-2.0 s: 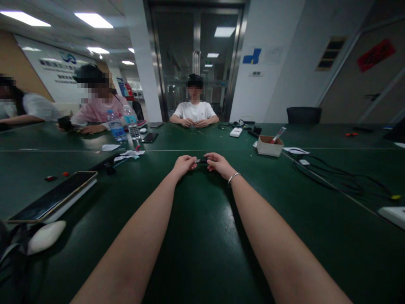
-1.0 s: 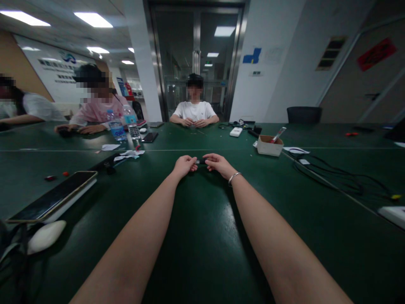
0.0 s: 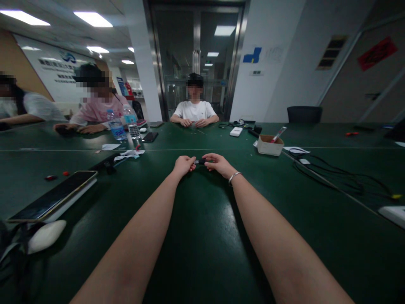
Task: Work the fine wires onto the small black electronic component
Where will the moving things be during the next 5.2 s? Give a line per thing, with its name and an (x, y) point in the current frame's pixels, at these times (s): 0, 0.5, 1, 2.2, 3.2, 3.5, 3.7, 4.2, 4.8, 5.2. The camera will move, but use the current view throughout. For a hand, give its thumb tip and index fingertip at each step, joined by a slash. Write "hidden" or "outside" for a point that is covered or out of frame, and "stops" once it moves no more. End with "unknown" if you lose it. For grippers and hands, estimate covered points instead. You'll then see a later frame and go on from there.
left hand: (196, 157)/(194, 164) (198, 157)/(196, 160) (200, 160)/(197, 159) (199, 156)/(198, 159) (200, 159)/(200, 160) (202, 161)/(201, 159) (200, 159)/(201, 160) (201, 159)/(201, 160) (202, 164)/(199, 159) (202, 162)/(198, 158)
right hand: (205, 165)/(203, 158) (205, 162)/(203, 158) (205, 159)/(205, 159) (206, 159)/(205, 159) (206, 160)/(205, 159) (206, 160)/(205, 158) (206, 160)/(205, 159) (206, 160)/(204, 159) (205, 157)/(206, 162) (206, 156)/(205, 158)

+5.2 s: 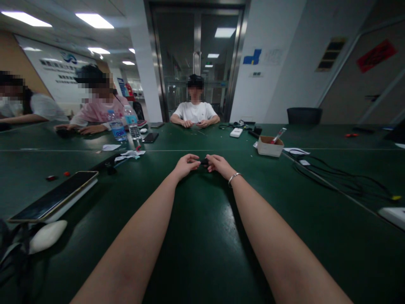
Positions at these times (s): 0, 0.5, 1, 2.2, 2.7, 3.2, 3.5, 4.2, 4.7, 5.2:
left hand: (202, 163)/(199, 159) (202, 162)/(198, 158) (202, 161)/(198, 158) (200, 159)/(198, 160) (200, 157)/(198, 163) (201, 161)/(200, 158) (204, 162)/(200, 160) (201, 156)/(198, 166) stops

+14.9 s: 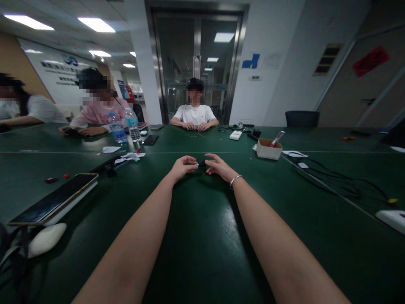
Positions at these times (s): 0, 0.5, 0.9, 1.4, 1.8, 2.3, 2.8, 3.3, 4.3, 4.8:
left hand: (199, 167)/(196, 161) (201, 168)/(196, 162) (200, 168)/(196, 162) (200, 167)/(195, 162) (200, 167)/(196, 162) (200, 166)/(195, 162) (200, 166)/(196, 163) (200, 165)/(198, 164) (196, 158)/(195, 165) (199, 161)/(196, 170)

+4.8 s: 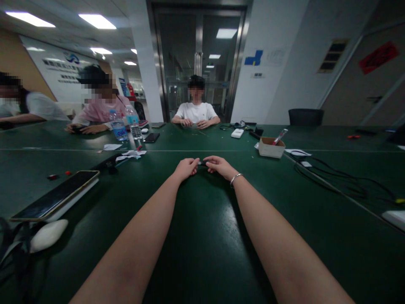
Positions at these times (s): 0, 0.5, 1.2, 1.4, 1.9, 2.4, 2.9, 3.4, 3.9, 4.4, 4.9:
left hand: (200, 159)/(197, 168) (200, 159)/(197, 167) (199, 160)/(199, 163) stops

